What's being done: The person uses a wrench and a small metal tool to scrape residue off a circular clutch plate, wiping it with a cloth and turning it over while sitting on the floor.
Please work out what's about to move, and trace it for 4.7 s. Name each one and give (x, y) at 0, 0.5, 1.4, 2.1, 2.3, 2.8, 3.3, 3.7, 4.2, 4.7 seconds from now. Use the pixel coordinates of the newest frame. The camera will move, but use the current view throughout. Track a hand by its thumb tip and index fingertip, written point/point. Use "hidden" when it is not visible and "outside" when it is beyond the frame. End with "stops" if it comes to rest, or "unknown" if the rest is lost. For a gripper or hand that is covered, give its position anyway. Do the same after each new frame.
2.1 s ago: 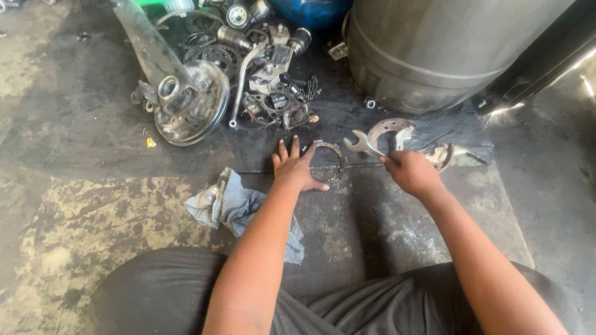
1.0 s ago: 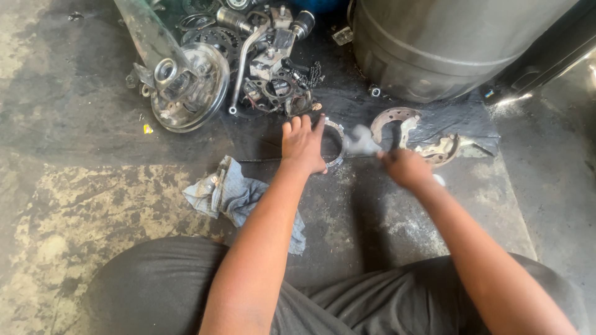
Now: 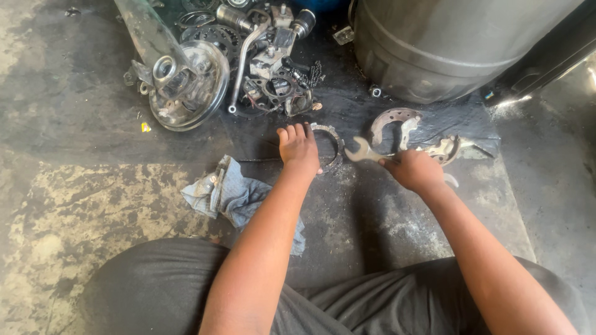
silver double open-ended wrench: (399, 164) (390, 175) (387, 165) (377, 166) (375, 170) (369, 160) (383, 151) (369, 178) (371, 146) (370, 166)
toothed clutch plate ring: (320, 147) (318, 155) (317, 162) stops
left hand: (318, 172)/(303, 121) (334, 181)/(304, 149) (336, 183)/(319, 133) (334, 183)/(317, 132) (334, 185)/(316, 135) (335, 184)/(317, 134) (334, 185)/(316, 135) (335, 184)/(316, 134) (338, 181)/(315, 132) (337, 185)/(324, 134)
right hand: (380, 164)/(394, 170) (378, 169)/(386, 177) (380, 162)/(383, 167) (371, 160)/(374, 159) (373, 164)/(376, 160) (369, 164)/(373, 164) (368, 155)/(372, 160) (369, 168)/(372, 169) (363, 148)/(372, 149) (367, 164)/(374, 168)

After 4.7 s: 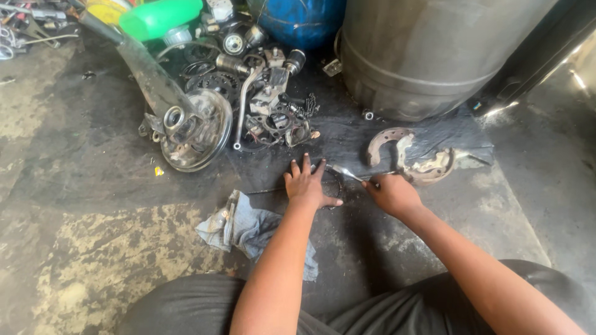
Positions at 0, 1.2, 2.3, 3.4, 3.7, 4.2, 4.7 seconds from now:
silver double open-ended wrench: (370, 186) (370, 190) (373, 168) (375, 184) (379, 185) (386, 178) (375, 178)
toothed clutch plate ring: (321, 185) (321, 187) (320, 186) (322, 186) (321, 185) (333, 187) (345, 177)
left hand: (341, 207)/(323, 159) (341, 201)/(320, 155) (338, 207)/(319, 163) (342, 204)/(321, 161) (344, 203)/(321, 159) (329, 170)/(326, 167) (345, 149)/(337, 146)
right hand: (366, 184)/(374, 187) (372, 187)/(373, 186) (361, 182)/(363, 183) (370, 186)/(373, 185) (372, 184)/(377, 182) (382, 174)/(387, 167) (372, 158)/(373, 152)

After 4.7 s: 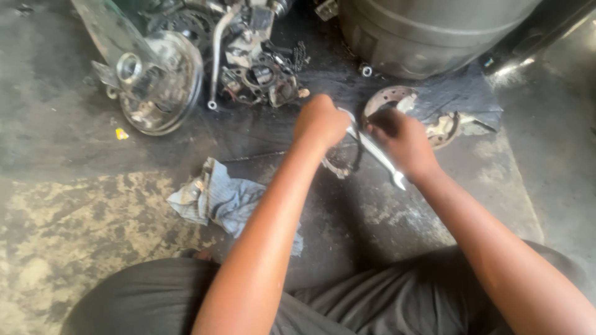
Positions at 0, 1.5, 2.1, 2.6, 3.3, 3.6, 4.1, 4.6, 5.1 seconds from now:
toothed clutch plate ring: (339, 149) (345, 152) (315, 165) (312, 163) (313, 157) (310, 159) (312, 154) stops
left hand: (340, 117)/(331, 113) (350, 124)/(344, 126) (324, 134)/(316, 133) (320, 136)/(314, 134) (312, 135)/(305, 135) (325, 149)/(293, 107) (333, 181)/(307, 124) (336, 180)/(311, 124) (337, 181)/(312, 124)
right hand: (371, 127)/(371, 121) (369, 128)/(370, 131) (382, 120)/(382, 94) (375, 157)/(383, 153) (368, 166)/(381, 155) (367, 163)/(381, 149) (372, 145)/(381, 151) (365, 154)/(368, 142) (369, 148)/(375, 154)

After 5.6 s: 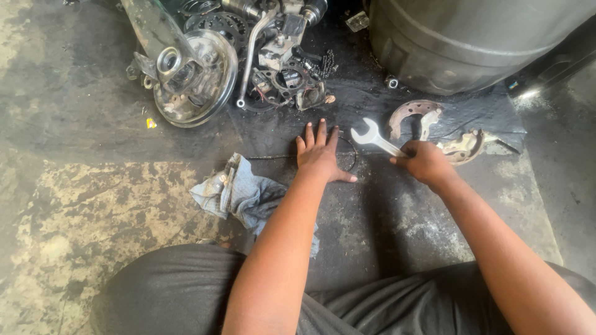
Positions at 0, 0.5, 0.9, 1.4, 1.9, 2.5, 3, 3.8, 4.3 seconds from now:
silver double open-ended wrench: (400, 154) (403, 150) (402, 150) (402, 150) (402, 149) (412, 144) (403, 152) (405, 163) (420, 129)
toothed clutch plate ring: (335, 155) (331, 121) (336, 128) (335, 135) (336, 147) (339, 143) (337, 145) (334, 147) (337, 141)
left hand: (356, 184)/(337, 125) (324, 154)/(357, 117) (331, 150)/(333, 146) (327, 151)/(330, 147) (344, 179)/(336, 125) (349, 173)/(327, 118) (350, 173)/(324, 119) stops
right hand: (392, 161)/(403, 160) (395, 153)/(402, 154) (393, 153)/(401, 151) (394, 151)/(403, 150) (394, 148)/(402, 149) (404, 143)/(412, 152) (396, 142)/(398, 165) (392, 153)/(403, 164) (401, 127)/(399, 153)

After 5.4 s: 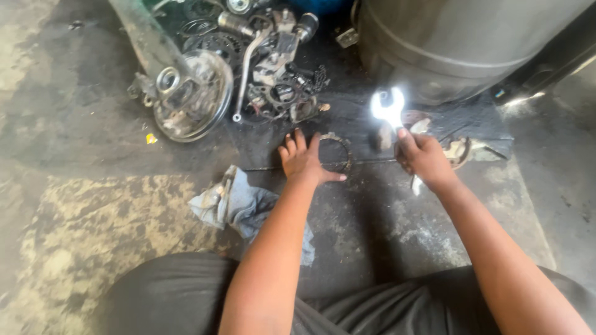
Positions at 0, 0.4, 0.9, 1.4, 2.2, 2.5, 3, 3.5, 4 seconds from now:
silver double open-ended wrench: (402, 140) (391, 168) (387, 169) (384, 168) (393, 167) (379, 163) (405, 146) (385, 172) (397, 164)
right hand: (397, 134)/(399, 157) (375, 167)/(388, 170) (372, 169)/(384, 172) (373, 167)/(383, 167) (371, 161)/(386, 163) (367, 163)/(377, 169) (401, 144)/(399, 152) (376, 170)/(386, 169) (389, 161)/(398, 160)

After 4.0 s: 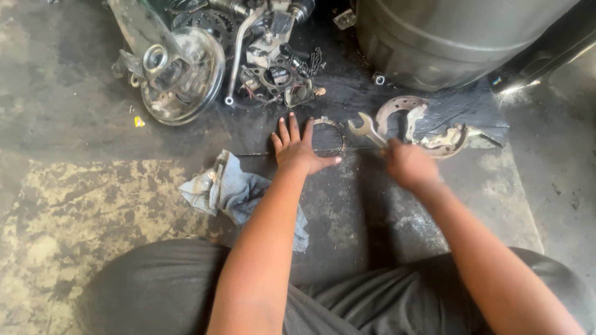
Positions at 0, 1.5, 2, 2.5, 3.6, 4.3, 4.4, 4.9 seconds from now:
silver double open-ended wrench: (391, 151) (387, 142) (393, 156) (407, 122) (387, 132) (399, 134) (438, 102) (393, 151)
left hand: (339, 160)/(308, 115) (339, 160)/(308, 115) (339, 161)/(306, 115) (327, 167)/(310, 115) stops
right hand: (383, 148)/(393, 147) (374, 140)/(383, 151) (382, 152)/(386, 157) (403, 118)/(402, 132) (392, 136)/(391, 146) (388, 134)/(389, 135) (431, 100)/(418, 103) (386, 151)/(388, 154)

